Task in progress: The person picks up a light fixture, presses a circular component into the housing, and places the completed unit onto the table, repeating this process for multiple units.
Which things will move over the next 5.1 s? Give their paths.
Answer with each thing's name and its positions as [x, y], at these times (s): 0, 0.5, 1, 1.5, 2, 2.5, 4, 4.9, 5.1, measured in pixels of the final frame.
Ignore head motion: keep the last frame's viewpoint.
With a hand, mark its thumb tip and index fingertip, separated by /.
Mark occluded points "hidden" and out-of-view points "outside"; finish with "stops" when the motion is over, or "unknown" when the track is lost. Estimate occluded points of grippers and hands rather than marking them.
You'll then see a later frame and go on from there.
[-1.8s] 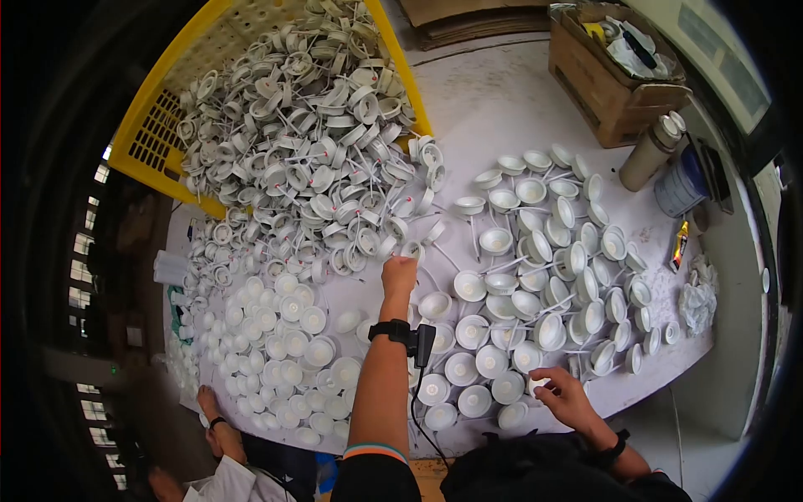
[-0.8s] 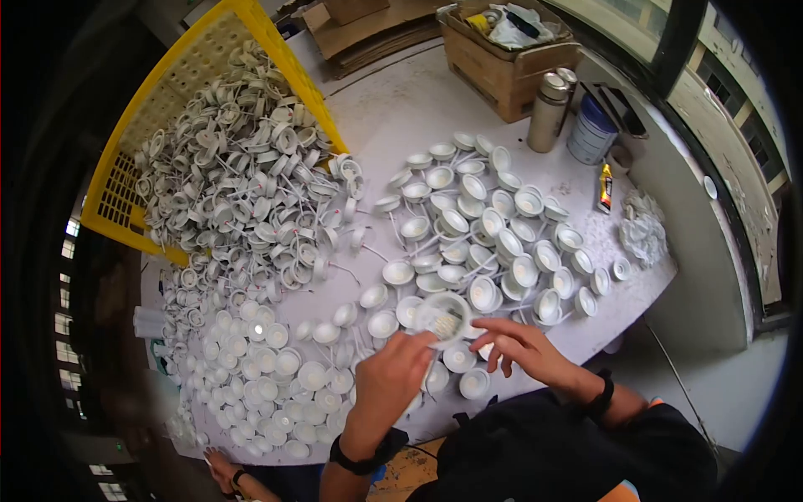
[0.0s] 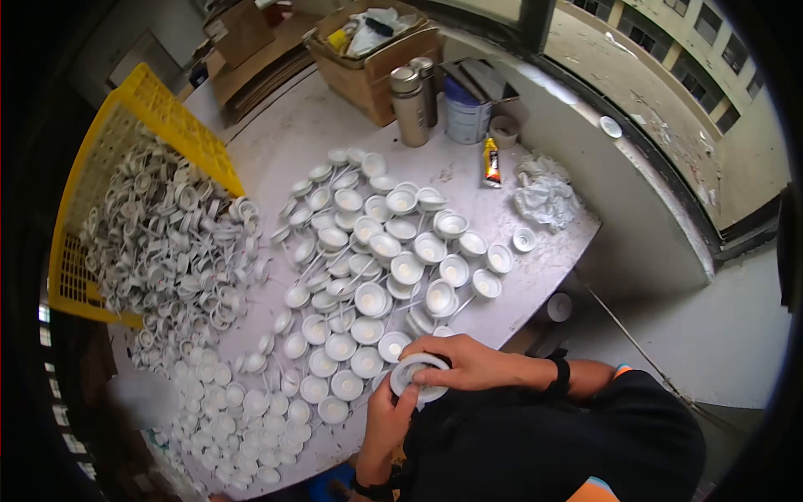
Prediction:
white round light housing with wire: [419, 378] [414, 364] [412, 359] [403, 365] [411, 383] [405, 387] [372, 306] [334, 261] [334, 261]
white circular reflector insert: [524, 238] [523, 238] [528, 237] [406, 359] [412, 381] [406, 384] [372, 306] [334, 261] [334, 261]
left hand: [413, 384]/[412, 375] [409, 371]/[413, 371] [403, 367]/[406, 363] [391, 377]/[408, 365] [408, 393]/[410, 383] [400, 389]/[399, 382] [365, 322]/[370, 324] [284, 267]/[282, 275] [261, 267]/[252, 271]
right hand: [421, 375]/[404, 356] [522, 251]/[526, 223] [526, 242]/[532, 224] [429, 386]/[399, 361] [421, 378]/[405, 352] [413, 379]/[390, 357] [411, 317]/[404, 288] [416, 298]/[409, 288] [415, 297]/[408, 285]

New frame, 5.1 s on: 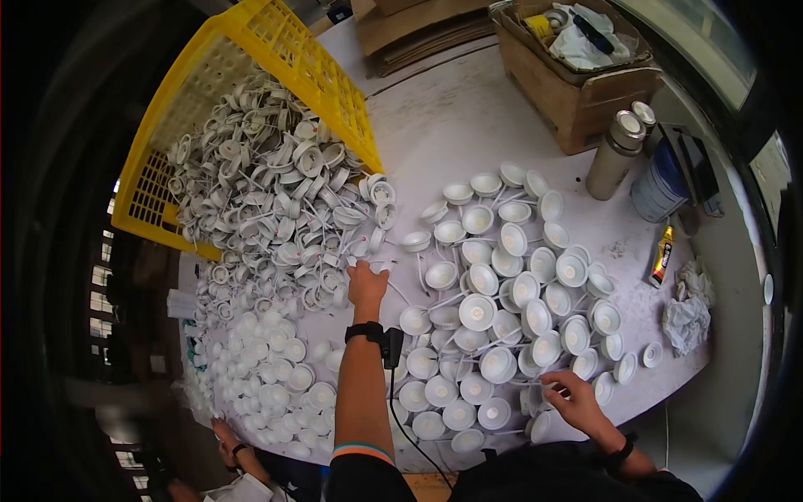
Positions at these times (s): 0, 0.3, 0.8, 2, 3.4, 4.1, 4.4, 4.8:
white round light housing with wire: [375, 269] [376, 273] [469, 418] [505, 498] [521, 469] [479, 498] [470, 500] [472, 496]
white circular reflector insert: [652, 355] [652, 355] [652, 355] [652, 355] [654, 357] outside [471, 498] [473, 495]
left hand: [382, 271]/[370, 270] [379, 276]/[372, 274] [451, 438]/[463, 435] outside/[494, 495] [506, 479]/[509, 472] outside/[478, 489] outside/[471, 492] [466, 497]/[467, 482]
right hand: [545, 395]/[544, 379] [544, 393]/[541, 378] [534, 438]/[525, 405] outside/[496, 491] [647, 367]/[662, 350] outside/[474, 492] [481, 501]/[474, 480] [480, 494]/[471, 479]

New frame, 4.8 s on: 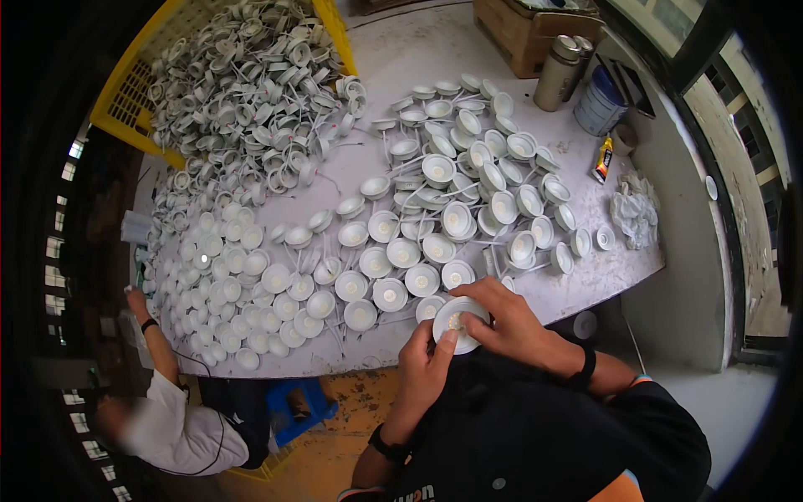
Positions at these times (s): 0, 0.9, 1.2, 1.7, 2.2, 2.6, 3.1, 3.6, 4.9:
white round light housing with wire: [460, 325] [452, 316] [381, 269] [383, 225] stops
white circular reflector insert: [460, 325] [452, 315] [381, 269] [383, 225] stops
white round light housing with wire: hidden hidden hidden [304, 167] [305, 168] [314, 164] [447, 370] [456, 320] [518, 276]
left hand: [451, 334]/[448, 321] [440, 329]/[430, 321] [374, 277]/[372, 281] [376, 229]/[362, 235] [309, 181]/[302, 182] [310, 190]/[310, 183] [435, 349]/[438, 338] [451, 349]/[440, 330] [490, 307]/[487, 298]
right hand: [468, 319]/[457, 291] [464, 313]/[453, 287] [463, 301]/[456, 270] [474, 279]/[467, 257] [465, 254]/[459, 236] [467, 250]/[460, 238] [452, 360]/[440, 353] [467, 311]/[471, 295] [599, 250]/[613, 226]

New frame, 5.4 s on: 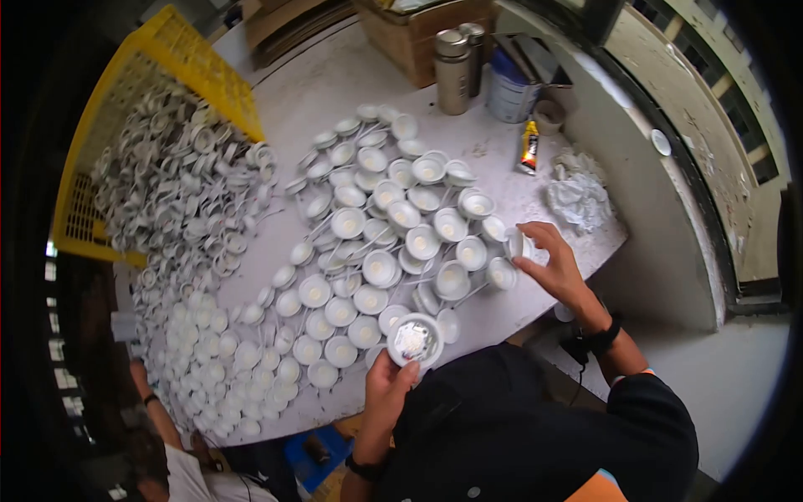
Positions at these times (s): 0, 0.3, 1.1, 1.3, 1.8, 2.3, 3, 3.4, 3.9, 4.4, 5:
white round light housing with wire: [414, 340] [402, 361] [387, 381] [390, 379] [383, 382] [387, 387] [387, 383] [383, 381] [392, 374] [384, 374] [336, 311]
white circular reflector insert: [521, 246] [404, 355] [393, 376] [396, 376] [388, 379] [391, 383] [390, 381] [385, 379] [394, 372] [384, 371] [336, 311]
left hand: [414, 363]/[411, 349] [407, 378]/[401, 362] [384, 384]/[387, 374] [386, 381]/[386, 371] [381, 379]/[374, 362] [383, 384]/[379, 368] [380, 375]/[378, 370] [375, 374]/[375, 367] [387, 388]/[391, 382] [376, 381]/[376, 374] [333, 315]/[324, 318]
right hand: [516, 266]/[522, 231] [424, 375]/[402, 329] [400, 370]/[385, 345] [399, 369]/[380, 346] [394, 373]/[376, 348] [400, 374]/[383, 353] [392, 374]/[383, 353] [391, 369]/[380, 350] [393, 365]/[384, 341] [386, 376]/[374, 344] [402, 345]/[393, 328]

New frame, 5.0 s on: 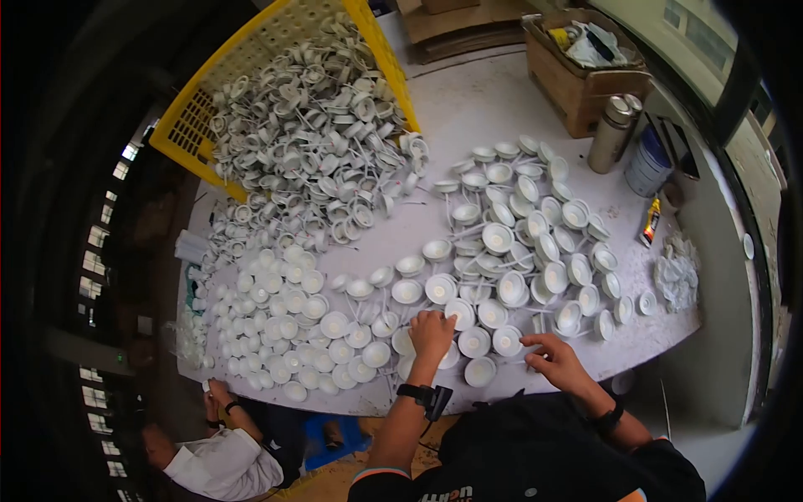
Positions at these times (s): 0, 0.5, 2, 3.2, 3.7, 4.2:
white round light housing with wire: hidden [361, 210] [508, 395] [545, 365] [547, 368] [537, 372]
white circular reflector insert: [646, 304] [646, 304] [646, 304] [650, 302] [645, 303] [561, 364]
left hand: [453, 316]/[439, 317] [377, 218]/[372, 223] [486, 406]/[491, 390] [538, 380]/[537, 373] [539, 379]/[537, 375] [532, 386]/[528, 383]
right hand: [526, 360]/[522, 342] [519, 339]/[516, 322] [509, 391]/[499, 372] [645, 310]/[651, 298] [641, 312]/[656, 292] [569, 388]/[580, 335]

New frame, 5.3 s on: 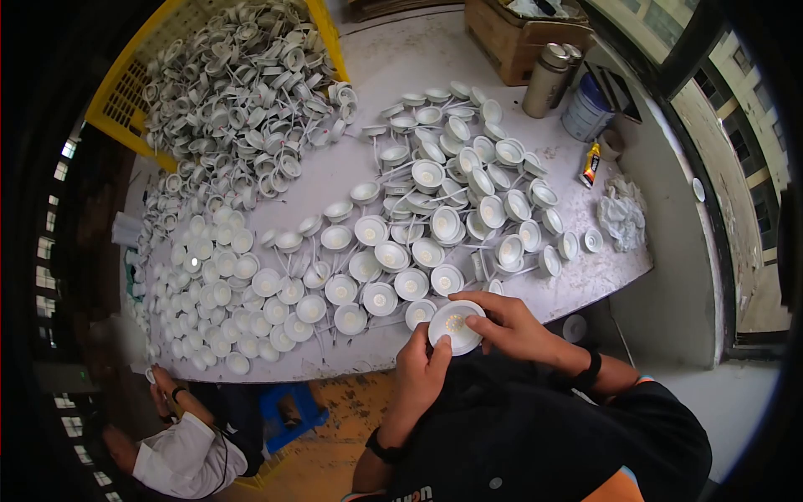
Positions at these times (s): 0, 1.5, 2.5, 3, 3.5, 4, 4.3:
white round light housing with wire: [457, 328] [295, 315] [309, 306] [316, 302] stops
white circular reflector insert: [457, 326] [286, 313] [306, 305] [316, 302] stops
white round light housing with wire: hidden hidden [259, 207] [407, 335] [484, 324] [504, 300] [505, 293]
left hand: [446, 335]/[441, 325] [270, 311]/[269, 307] [261, 239]/[255, 231] [374, 324]/[377, 303] [467, 335]/[458, 334] [491, 305]/[493, 308] [493, 297]/[494, 300]
right hand: [468, 323]/[455, 298] [396, 324]/[390, 306] [365, 270]/[359, 262] [402, 325]/[394, 302] [471, 334]/[469, 315] [590, 245]/[597, 229] [586, 252]/[600, 229]

